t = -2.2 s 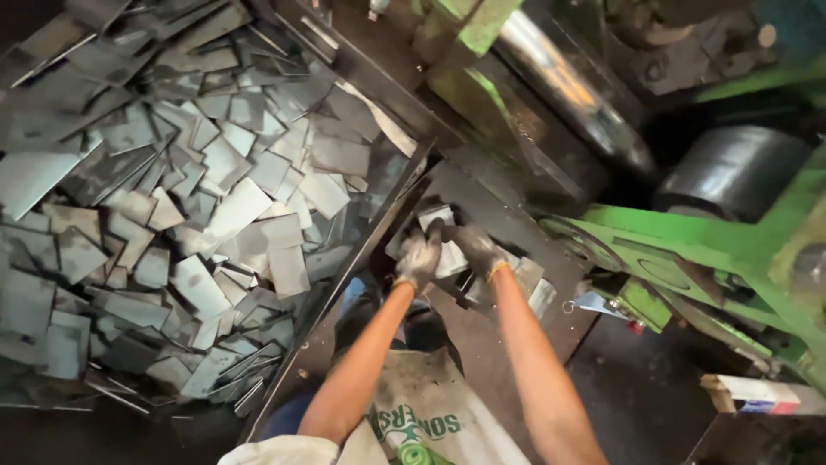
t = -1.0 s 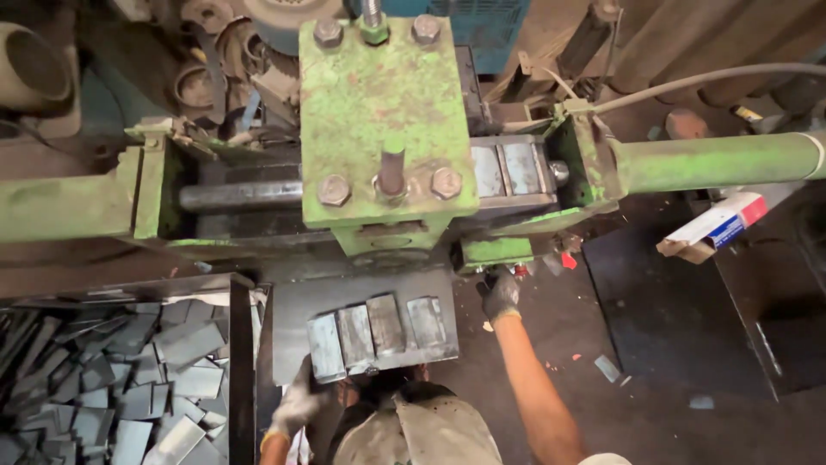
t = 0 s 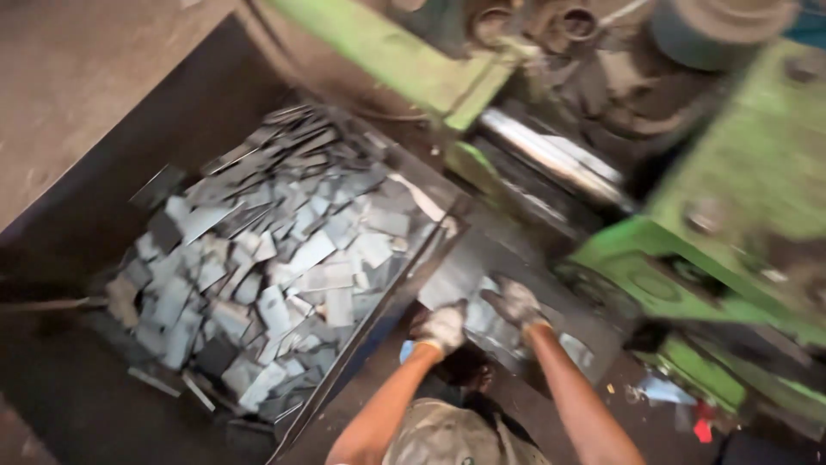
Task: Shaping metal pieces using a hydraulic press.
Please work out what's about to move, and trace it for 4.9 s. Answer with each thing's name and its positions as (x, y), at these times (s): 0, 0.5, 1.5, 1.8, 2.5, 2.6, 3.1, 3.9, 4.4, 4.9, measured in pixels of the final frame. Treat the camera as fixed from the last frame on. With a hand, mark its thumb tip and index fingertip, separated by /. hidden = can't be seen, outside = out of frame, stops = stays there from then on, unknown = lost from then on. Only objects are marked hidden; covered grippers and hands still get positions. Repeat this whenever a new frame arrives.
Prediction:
orange rusty metal plate: hidden hidden (404, 210) (361, 234) (367, 244) stops
reddish-brown rusty metal plate: hidden hidden hidden hidden hidden (278, 89) (366, 208) (429, 235) (390, 258) (481, 161)
grey steel plate: hidden hidden hidden hidden (577, 136) (577, 136) (577, 136) (556, 136) (532, 186) (479, 291)
left hand: (456, 322)/(462, 303) (412, 264)/(410, 254) (389, 190)/(395, 183) (294, 114)/(296, 90) (273, 97)/(276, 97) (260, 95)/(265, 98) (348, 197)/(366, 193) (415, 199)/(442, 211) (388, 229)/(403, 243) (486, 127)/(494, 133)
right hand: (481, 293)/(493, 272) (484, 282)/(499, 269) (388, 202)/(409, 192) (366, 226)/(379, 214) (375, 229)/(377, 223) (374, 224)/(377, 220) (368, 195)/(375, 196) (514, 151)/(544, 147) (545, 204)/(562, 186) (458, 306)/(506, 297)

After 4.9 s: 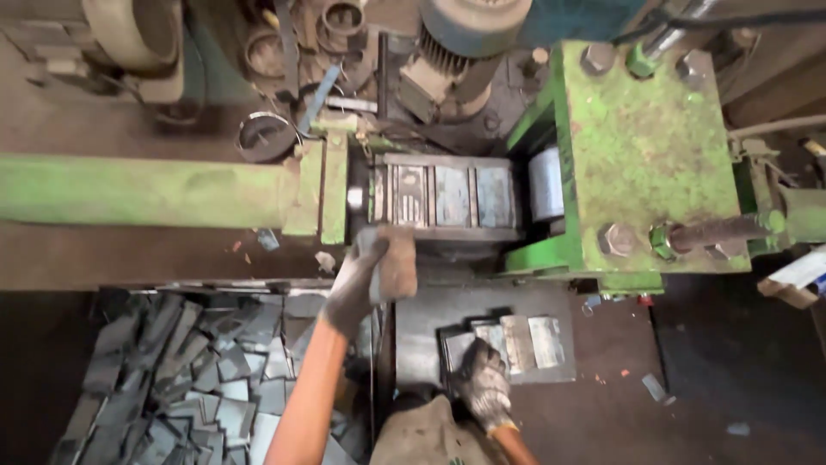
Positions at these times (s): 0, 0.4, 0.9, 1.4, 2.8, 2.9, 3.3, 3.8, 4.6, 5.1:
reddish-brown rusty metal plate: (396, 265) (424, 191) stops
blue-grey steel plate: (452, 196) (452, 196) (481, 194) (503, 348) (513, 351) (513, 351) (513, 351) hidden hidden hidden
blue-grey steel plate: (494, 198) (494, 198) (494, 198) (494, 198) (515, 200) (520, 200) (543, 326) (572, 342) hidden hidden
pale grey steel plate: hidden hidden (389, 388) (437, 239) (467, 192) stops
dull grey steel plate: hidden hidden hidden hidden (420, 349) (417, 365) (428, 357) (516, 197) (506, 188) (508, 197)
left hand: (382, 238)/(389, 228) (400, 188)/(401, 182) (380, 360)/(399, 363) (436, 222)/(438, 205) (407, 325)/(421, 320) (404, 350)/(422, 351) (409, 344)/(419, 339) (487, 186)/(483, 165) (371, 359)/(378, 350) (363, 361)/(373, 353)
right hand: (451, 375)/(484, 336) (437, 266)/(450, 243) (483, 210)/(488, 171) (504, 343)/(511, 322) (491, 211)/(510, 190) (505, 219)/(521, 194) (537, 332)/(542, 315) (509, 312)/(509, 292) (502, 194)/(515, 164) (471, 207)/(484, 179)

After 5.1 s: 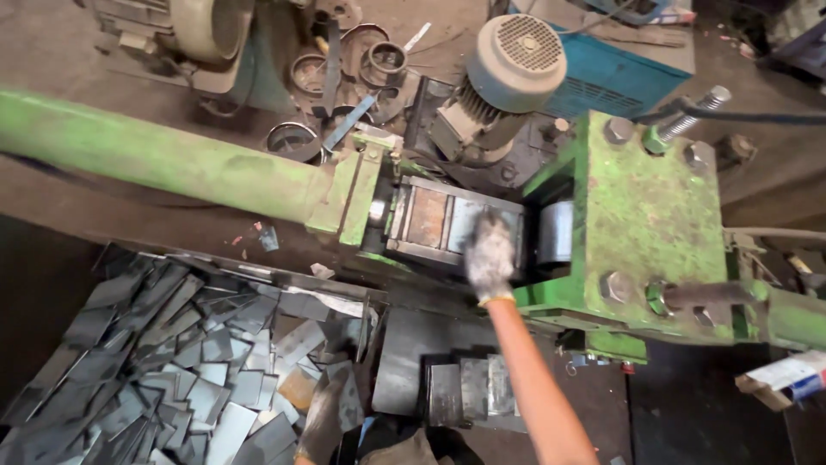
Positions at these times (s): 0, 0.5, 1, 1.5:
reddish-brown rusty metal plate: (426, 217) (428, 215) (435, 211) (439, 251)
small grey steel plate: (346, 398) (348, 401) (346, 408) (335, 421)
left hand: (343, 372)/(353, 367) (343, 376)/(350, 368) (339, 384)/(343, 373) (329, 396)/(337, 387)
right hand: (470, 240)/(485, 216) (404, 232)/(433, 203) (415, 218)/(443, 196) (454, 273)/(451, 235)

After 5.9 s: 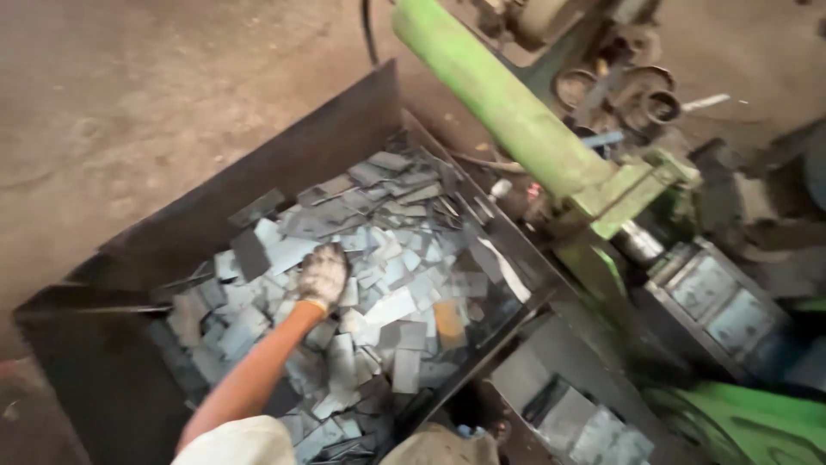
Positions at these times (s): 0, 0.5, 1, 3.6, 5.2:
bunch of grey steel plates: hidden hidden (352, 283) (533, 458) (463, 438)
left hand: (339, 264)/(332, 256) (328, 251)/(323, 239) (343, 285)/(349, 277) (536, 417)/(543, 430) (446, 440)/(453, 448)

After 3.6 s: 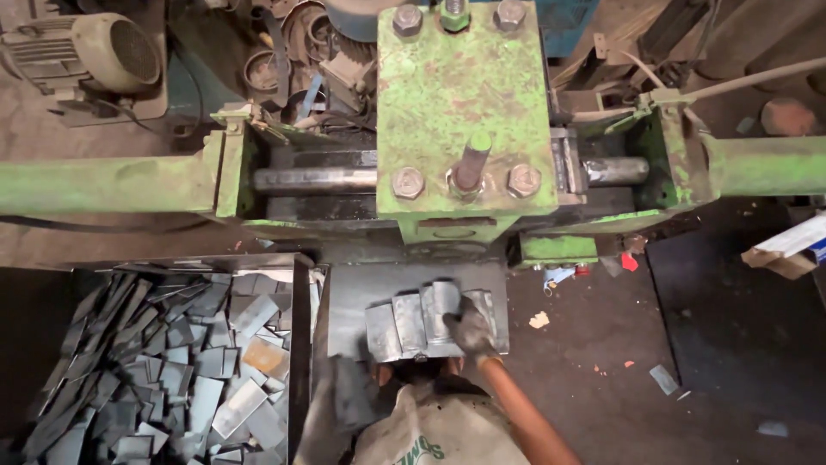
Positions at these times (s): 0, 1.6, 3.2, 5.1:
bunch of grey steel plates: (354, 391) (343, 414) hidden hidden
left hand: (326, 367)/(351, 364) (328, 431)/(342, 428) unknown
right hand: (444, 316)/(455, 297) (494, 303)/(486, 293) (576, 240)/(567, 228) (524, 290)/(525, 274)

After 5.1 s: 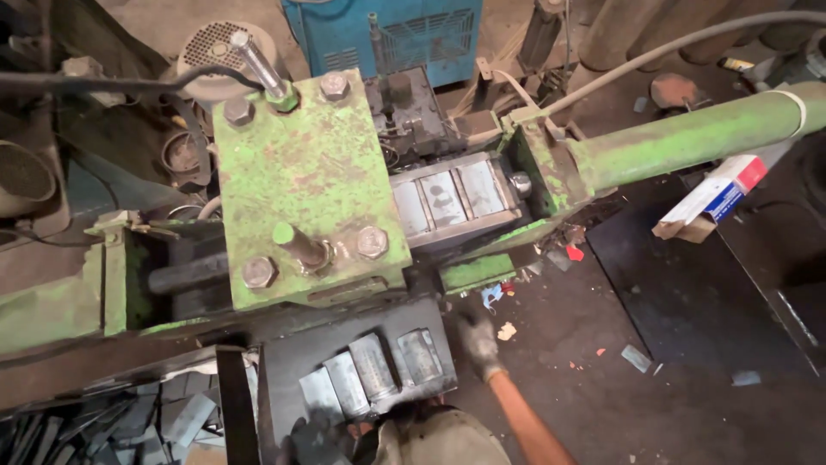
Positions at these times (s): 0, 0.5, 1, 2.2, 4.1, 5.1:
bunch of grey steel plates: hidden (296, 459) outside outside (237, 433) hidden
bluish steel plate: hidden hidden hidden hidden (212, 280) (176, 306)
right hand: (459, 317)/(457, 301) (486, 306)/(486, 293) (366, 350)/(365, 326) outside (247, 425)/(266, 409) (245, 292)/(243, 254)

